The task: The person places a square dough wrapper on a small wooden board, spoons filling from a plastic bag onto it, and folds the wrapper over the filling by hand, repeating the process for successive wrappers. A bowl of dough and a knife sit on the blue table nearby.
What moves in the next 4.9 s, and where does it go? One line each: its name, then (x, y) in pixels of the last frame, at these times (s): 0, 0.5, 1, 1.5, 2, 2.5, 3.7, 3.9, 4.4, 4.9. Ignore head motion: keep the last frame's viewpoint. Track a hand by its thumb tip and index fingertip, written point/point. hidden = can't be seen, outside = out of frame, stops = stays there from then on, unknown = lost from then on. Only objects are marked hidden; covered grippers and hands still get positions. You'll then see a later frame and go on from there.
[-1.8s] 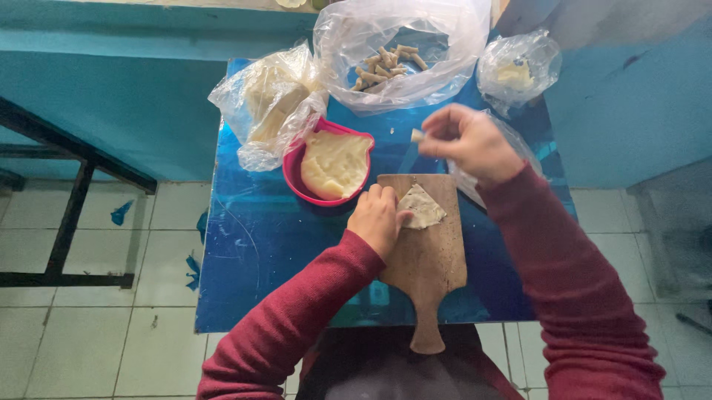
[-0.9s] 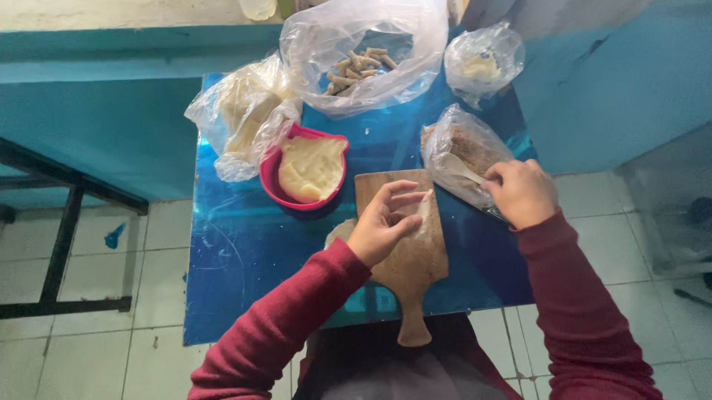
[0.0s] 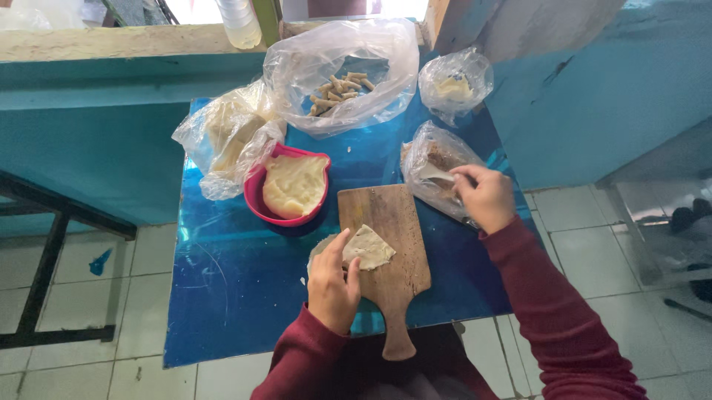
white plastic spoon: (439, 174) (461, 172) (462, 176) (416, 223) (385, 249) (466, 180) (455, 189) stops
dough wrapper for a filled roll: (369, 249) (369, 249) (369, 249) (369, 249) (369, 249) (369, 249) (369, 247) (368, 247) (370, 239) (366, 235)
left hand: (358, 262)/(347, 230) (353, 259)/(346, 236) (354, 260)/(347, 238) (347, 258)/(343, 237) (347, 258)/(335, 233) (349, 256)/(333, 230) (364, 263)/(369, 250) (361, 269)/(368, 253) (367, 251)/(361, 248) (358, 254)/(359, 247)
right hand: (453, 168)/(450, 163) (481, 167)/(474, 165) (483, 170)/(475, 169) (451, 224)/(441, 219) (435, 267)/(410, 254) (490, 201)/(494, 200) (385, 245)/(383, 236) (387, 261)/(380, 251) (379, 254)/(381, 247) (375, 248)/(369, 242)

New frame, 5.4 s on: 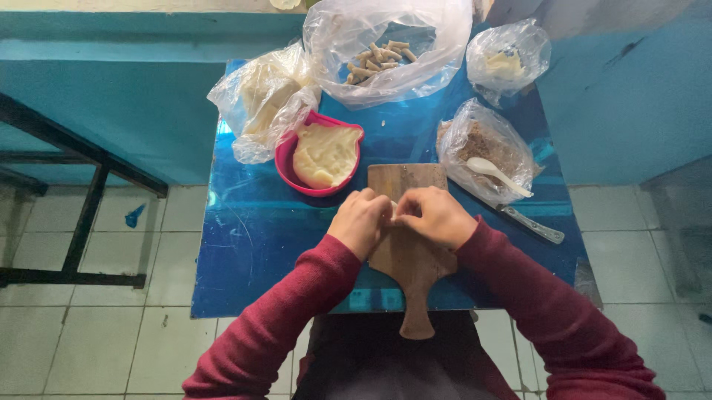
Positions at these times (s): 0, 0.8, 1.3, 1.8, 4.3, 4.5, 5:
clear plastic bag of wrappers: (265, 101) (265, 101) (265, 101) (265, 101) (247, 97) (246, 95) (245, 92)
left hand: (385, 219)/(387, 214) (381, 216)/(386, 210) (377, 228)/(383, 217) (376, 224)/(384, 218) (54, 114)/(21, 100) (243, 116)/(246, 103) (238, 100)/(234, 66)
right hand: (393, 220)/(396, 214) (400, 209)/(395, 207) (401, 222)/(399, 218) (402, 214)/(399, 212) (254, 107)/(233, 95) (246, 107)/(242, 106) (224, 116)/(232, 106)

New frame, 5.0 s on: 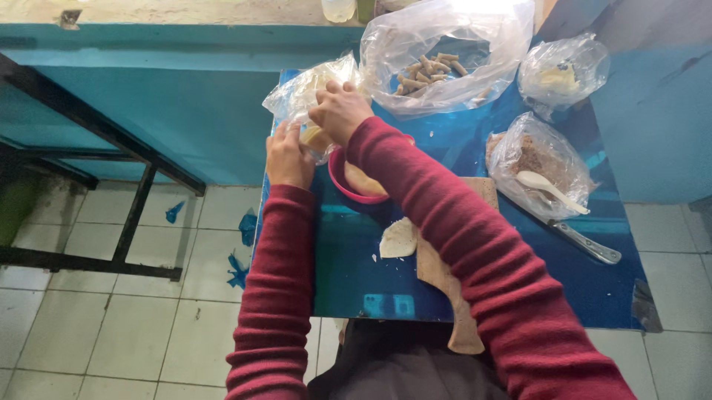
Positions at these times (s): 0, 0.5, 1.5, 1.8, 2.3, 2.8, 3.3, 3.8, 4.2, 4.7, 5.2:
wedge-shaped stack of dough wrappers: (316, 136) (379, 118) (451, 276) (451, 276) (451, 276) (453, 280) (455, 280) (444, 280) (454, 277) stops
thin dough wrapper: hidden hidden (462, 204) (463, 219) (464, 214) stops
thin dough wrapper: hidden hidden hidden hidden hidden hidden hidden (476, 302) (462, 243) (460, 224) (445, 214)
left hand: (307, 114)/(305, 82) (325, 134)/(331, 134) (445, 214)/(443, 186) (454, 217)/(453, 193) (446, 214)/(434, 221) (445, 227)/(434, 230) (449, 260)/(451, 252) (447, 266)/(450, 267) (459, 218)/(473, 223) (450, 212)/(465, 208) (441, 214)/(457, 187)
right hand: (292, 128)/(299, 119) (388, 121)/(387, 104) (463, 219)/(461, 200) (464, 222)/(463, 218) (459, 205)/(463, 197) (461, 270)/(467, 260) (466, 267)/(472, 263) (498, 302)/(505, 294) (477, 238)/(477, 222) (476, 242)/(479, 225) (487, 219)/(478, 203)

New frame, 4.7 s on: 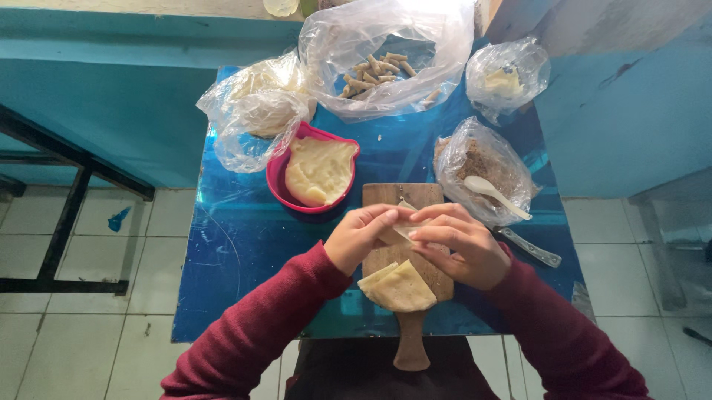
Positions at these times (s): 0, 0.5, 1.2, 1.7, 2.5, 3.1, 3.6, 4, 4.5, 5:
wedge-shaped stack of dough wrappers: (397, 287) (397, 287) (397, 287) (397, 287) (397, 287) (397, 287) (397, 287) (397, 290) (395, 296) (362, 194)
thin dough wrapper: (405, 231) (391, 220) (403, 228) stops
thin dough wrapper: hidden (439, 245) hidden hidden (453, 253) (411, 244) (406, 240) stops
left hand: (393, 219)/(410, 215) (386, 222)/(401, 193) (392, 229)/(397, 197) (394, 236)/(397, 199) (410, 242)/(406, 203) (397, 239)/(395, 234) (391, 237)/(382, 232) (375, 278)/(366, 275) (376, 295)/(367, 284) (346, 263)/(339, 253)
right hand: (416, 252)/(417, 236) (430, 226)/(422, 210) (413, 230)/(422, 217) (421, 232)/(427, 223) (426, 230)/(427, 210) (416, 243)/(413, 201) (410, 240)/(408, 206) (404, 290)/(412, 268) (405, 299)/(407, 279) (360, 192)/(366, 170)

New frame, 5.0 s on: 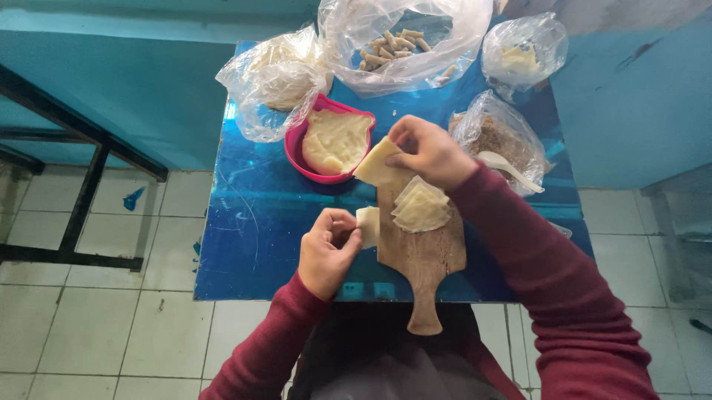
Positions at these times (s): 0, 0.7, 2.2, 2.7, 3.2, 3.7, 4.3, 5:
pale dough wrapper: (367, 227) (400, 242) (433, 302) (422, 238) (417, 222) (426, 214) hidden hidden
pale dough wrapper: hidden hidden (372, 264) (392, 278) (395, 268) (412, 262) (423, 232) (425, 229)
left hand: (361, 233)/(355, 223) (396, 239)/(383, 200) (381, 237)/(388, 231) (416, 242)/(405, 242) (410, 225)/(398, 211) (428, 244)/(412, 208) (413, 233)/(410, 202) (416, 241)/(406, 217)
right hand: (378, 161)/(384, 140) (413, 239)/(412, 230) (440, 296)/(447, 288) (430, 231)/(432, 215) (427, 218)/(433, 195) (421, 258)/(415, 252) (431, 228)/(436, 220) (406, 182)/(392, 166)

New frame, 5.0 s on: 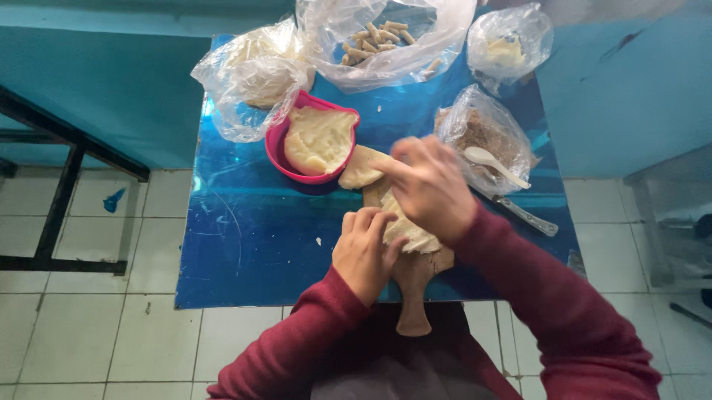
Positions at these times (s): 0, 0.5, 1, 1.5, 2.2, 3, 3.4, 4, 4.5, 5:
left hand: (404, 241)/(394, 217) outside outside (398, 241)/(390, 201) (398, 241)/(386, 201) (397, 242)/(384, 202) stops
right hand: (392, 182)/(378, 166) (339, 178)/(315, 151) (384, 168)/(350, 168) (447, 229)/(409, 220) (442, 219)/(401, 212) (431, 219)/(408, 196) (445, 246)/(427, 229) (421, 228)/(401, 209) (422, 247)/(401, 224) (429, 248)/(413, 220)

